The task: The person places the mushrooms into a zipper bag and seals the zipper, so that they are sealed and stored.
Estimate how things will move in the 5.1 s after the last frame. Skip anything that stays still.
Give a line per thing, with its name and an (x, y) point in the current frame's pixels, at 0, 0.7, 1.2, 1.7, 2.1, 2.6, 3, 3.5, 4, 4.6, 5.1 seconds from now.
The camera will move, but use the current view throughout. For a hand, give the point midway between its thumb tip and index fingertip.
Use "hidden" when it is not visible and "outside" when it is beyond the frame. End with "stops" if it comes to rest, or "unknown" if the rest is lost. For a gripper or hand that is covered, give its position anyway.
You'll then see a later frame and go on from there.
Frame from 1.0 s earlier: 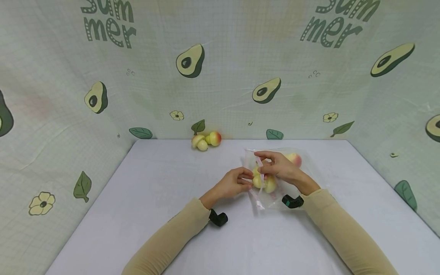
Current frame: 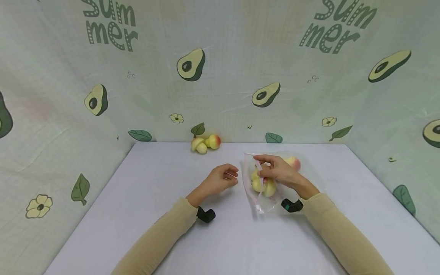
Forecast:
yellow toy mushroom with red-tipped cap: (199, 145) (199, 145) (199, 145) (200, 145) (201, 145) (203, 149) (207, 154) (209, 161) (211, 166) (212, 169) (216, 173)
left hand: (239, 178) (210, 160) (206, 152) (204, 145) (204, 145) (205, 148) (208, 154) (211, 160) (213, 165) (214, 169) (217, 173)

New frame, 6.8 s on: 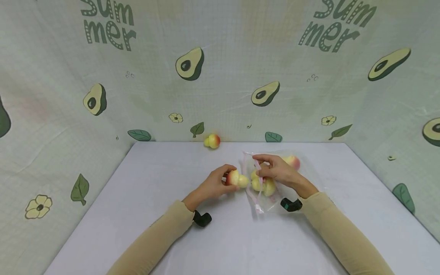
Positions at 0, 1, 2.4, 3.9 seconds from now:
yellow toy mushroom with red-tipped cap: (236, 180) (240, 181) (245, 184) (253, 184)
yellow toy mushroom with red-tipped cap: (264, 186) (264, 186) (268, 187) (276, 189)
left hand: (239, 181) (241, 183) (247, 186) (254, 187)

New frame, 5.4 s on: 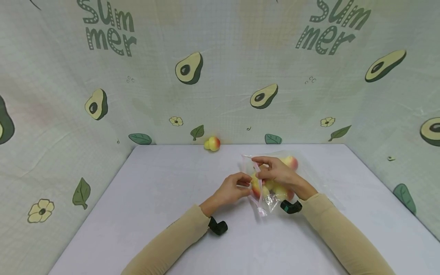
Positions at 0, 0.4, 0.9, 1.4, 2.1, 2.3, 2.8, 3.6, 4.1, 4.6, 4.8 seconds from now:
yellow toy mushroom with red-tipped cap: (212, 144) (212, 144) (212, 144) (212, 144) (212, 144) (212, 144) (212, 144) (215, 144) (217, 147) (219, 149) (221, 151)
left hand: (254, 188) (247, 185) (235, 171) (228, 162) (218, 151) (218, 149) (219, 147) (222, 145) (222, 149) (223, 152) (224, 153)

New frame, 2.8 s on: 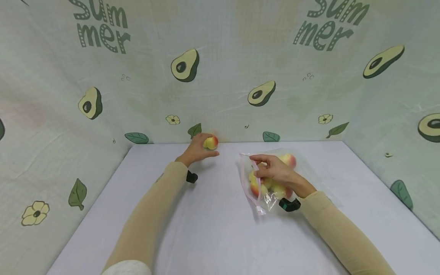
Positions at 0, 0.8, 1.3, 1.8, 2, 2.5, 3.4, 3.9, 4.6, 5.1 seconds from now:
yellow toy mushroom with red-tipped cap: (210, 143) (213, 143) (215, 145) (217, 148) (218, 149) (220, 152) (222, 153) (222, 155) (226, 163) (231, 171)
left hand: (216, 145) (220, 144) (219, 148) (221, 151) (221, 152) (223, 153) (223, 152) (223, 155) (227, 164) (233, 171)

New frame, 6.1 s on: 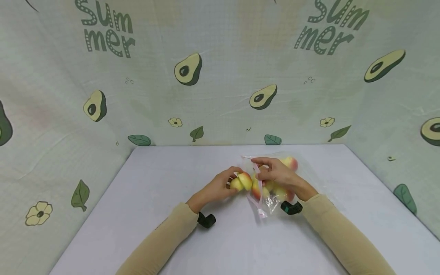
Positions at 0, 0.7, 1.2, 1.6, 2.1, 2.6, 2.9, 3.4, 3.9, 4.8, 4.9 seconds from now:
yellow toy mushroom with red-tipped cap: (259, 191) (266, 192) (271, 191) (273, 192) (274, 192) (275, 193) (276, 193) (281, 193) (281, 194) (289, 194) (289, 194)
yellow toy mushroom with red-tipped cap: (241, 182) (246, 186) (249, 187) (250, 189) (252, 190) (253, 188) (255, 189) (259, 189) (261, 189) (267, 191) (267, 191)
yellow toy mushroom with red-tipped cap: (283, 193) (285, 194) (288, 193) (290, 193) hidden hidden hidden hidden hidden (303, 181) (303, 181)
left hand: (242, 183) (245, 186) (248, 188) (251, 189) (252, 190) (248, 190) (250, 190) (252, 190) stops

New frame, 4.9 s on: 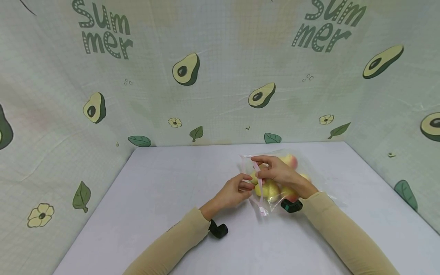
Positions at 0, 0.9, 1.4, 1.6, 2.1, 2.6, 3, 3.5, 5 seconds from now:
left hand: (254, 189) (251, 190) (254, 192) (253, 191) (249, 193) (248, 197) (250, 202) (254, 207) (263, 218)
right hand: (255, 169) (255, 169) (255, 169) (255, 169) (255, 169) (255, 169) (255, 167) (260, 170) (266, 187)

